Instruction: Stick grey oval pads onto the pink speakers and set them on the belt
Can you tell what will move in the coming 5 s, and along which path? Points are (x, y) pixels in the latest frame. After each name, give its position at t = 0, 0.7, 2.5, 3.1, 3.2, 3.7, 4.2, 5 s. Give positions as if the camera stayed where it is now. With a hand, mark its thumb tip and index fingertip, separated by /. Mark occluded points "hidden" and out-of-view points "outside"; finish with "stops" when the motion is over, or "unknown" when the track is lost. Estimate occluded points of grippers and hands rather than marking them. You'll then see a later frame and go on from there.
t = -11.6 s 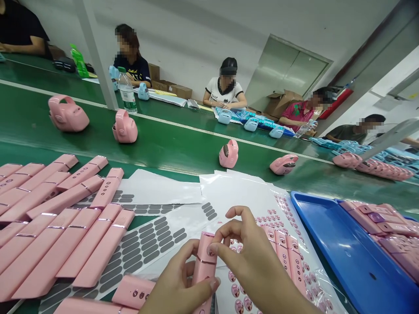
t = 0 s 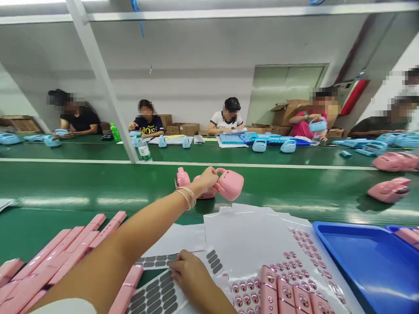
pink speaker with handle: (230, 184) hidden hidden (142, 304) (142, 304) hidden hidden (119, 288)
grey oval pad: hidden hidden (141, 291) (144, 284) (144, 282) (142, 276) (137, 270) (131, 262)
grey oval pad: hidden hidden (172, 242) (177, 240) (176, 240) (161, 235) (156, 270) (119, 313)
right hand: (171, 272)/(173, 269) (154, 274)/(158, 270) (144, 274)/(181, 243) (153, 268)/(181, 246) (153, 267)/(180, 245) (133, 279)/(171, 239) (160, 263)/(165, 267) (129, 296)/(133, 310)

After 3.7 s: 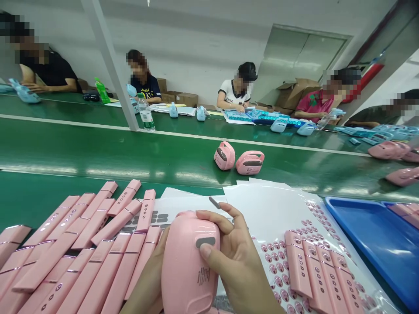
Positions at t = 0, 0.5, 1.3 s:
grey oval pad: (206, 242) (192, 235) (176, 228)
grey oval pad: (215, 202) (218, 235) (190, 276)
right hand: (203, 244)/(220, 206) (225, 229)/(224, 232) (201, 260)/(200, 272)

